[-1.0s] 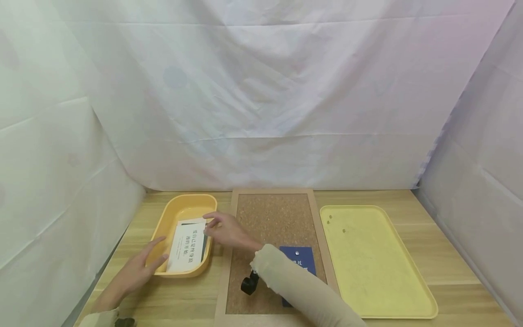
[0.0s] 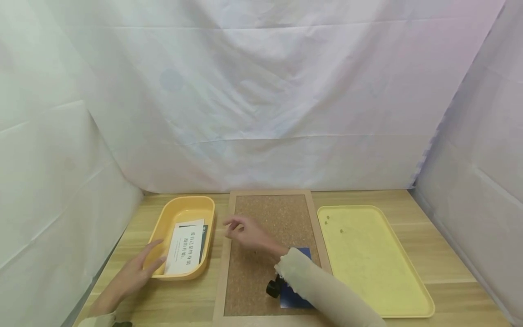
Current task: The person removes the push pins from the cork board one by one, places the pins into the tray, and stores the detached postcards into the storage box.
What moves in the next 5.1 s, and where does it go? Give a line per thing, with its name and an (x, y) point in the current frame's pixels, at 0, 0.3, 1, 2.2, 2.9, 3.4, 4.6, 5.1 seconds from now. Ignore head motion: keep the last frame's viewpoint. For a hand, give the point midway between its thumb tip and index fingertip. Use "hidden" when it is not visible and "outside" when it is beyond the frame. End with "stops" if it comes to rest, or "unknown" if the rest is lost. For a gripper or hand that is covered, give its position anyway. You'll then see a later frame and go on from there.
left hand: (162, 250) (162, 249) (162, 249) (161, 250) (161, 250) (159, 246) (202, 242) (218, 247)
right hand: (223, 231) (233, 231) (260, 233) (293, 249) (295, 258) stops

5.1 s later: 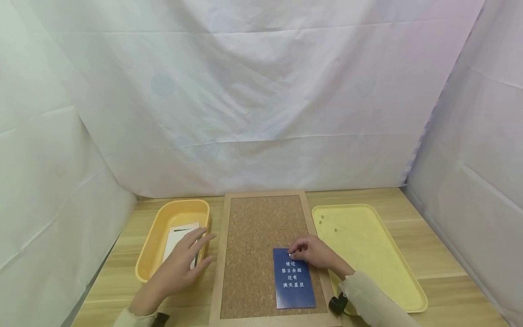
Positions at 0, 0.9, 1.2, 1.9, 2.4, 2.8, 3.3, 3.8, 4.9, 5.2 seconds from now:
left hand: (213, 249) (245, 266) (255, 274) (281, 288) (286, 298) unknown

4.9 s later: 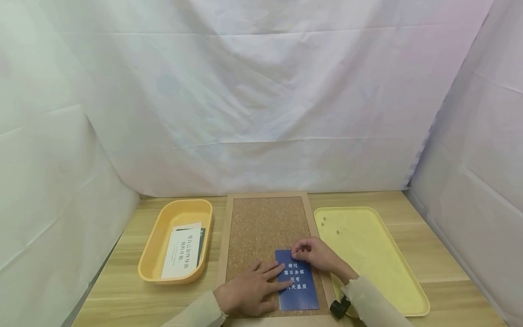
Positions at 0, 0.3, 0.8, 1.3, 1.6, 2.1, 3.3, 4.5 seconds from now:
small metal push pin: (293, 254) (293, 254) (297, 250) (310, 241) (315, 241) (325, 237) hidden hidden
right hand: (294, 259) (294, 258) (299, 253) (313, 244) (319, 242) (328, 239) stops

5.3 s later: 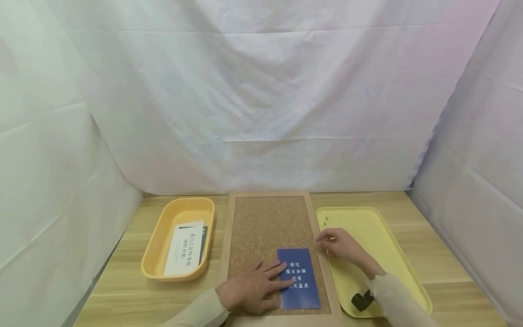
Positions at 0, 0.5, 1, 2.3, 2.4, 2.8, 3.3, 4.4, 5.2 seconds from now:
right hand: (320, 246) (311, 252) (305, 257) (304, 256) (304, 256) (303, 254) (303, 252) (298, 255) (298, 262)

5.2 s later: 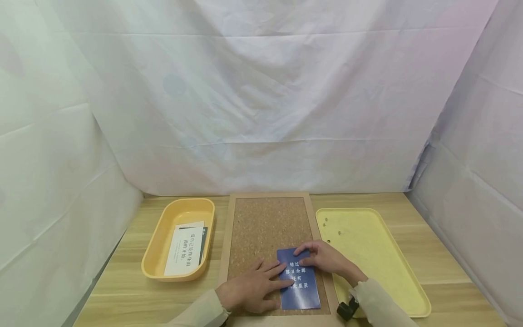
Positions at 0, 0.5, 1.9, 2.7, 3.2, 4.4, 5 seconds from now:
left hand: (289, 297) (290, 297) (278, 277) (251, 255) (227, 248) (187, 240) (173, 241)

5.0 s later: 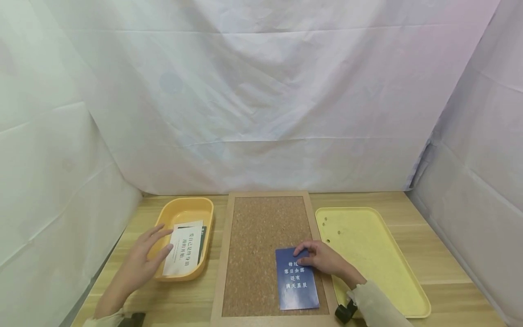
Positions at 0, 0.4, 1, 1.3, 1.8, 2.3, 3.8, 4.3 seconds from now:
blue postcard with white text: (297, 278) (297, 278) (296, 278) (297, 278) (297, 278) (297, 279) (290, 270) (271, 260)
left hand: (170, 241) (164, 242) (160, 244) (159, 245) (159, 249) stops
right hand: (297, 263) (297, 263) (297, 263) (297, 263) (298, 263) (297, 263) (290, 254) (272, 243)

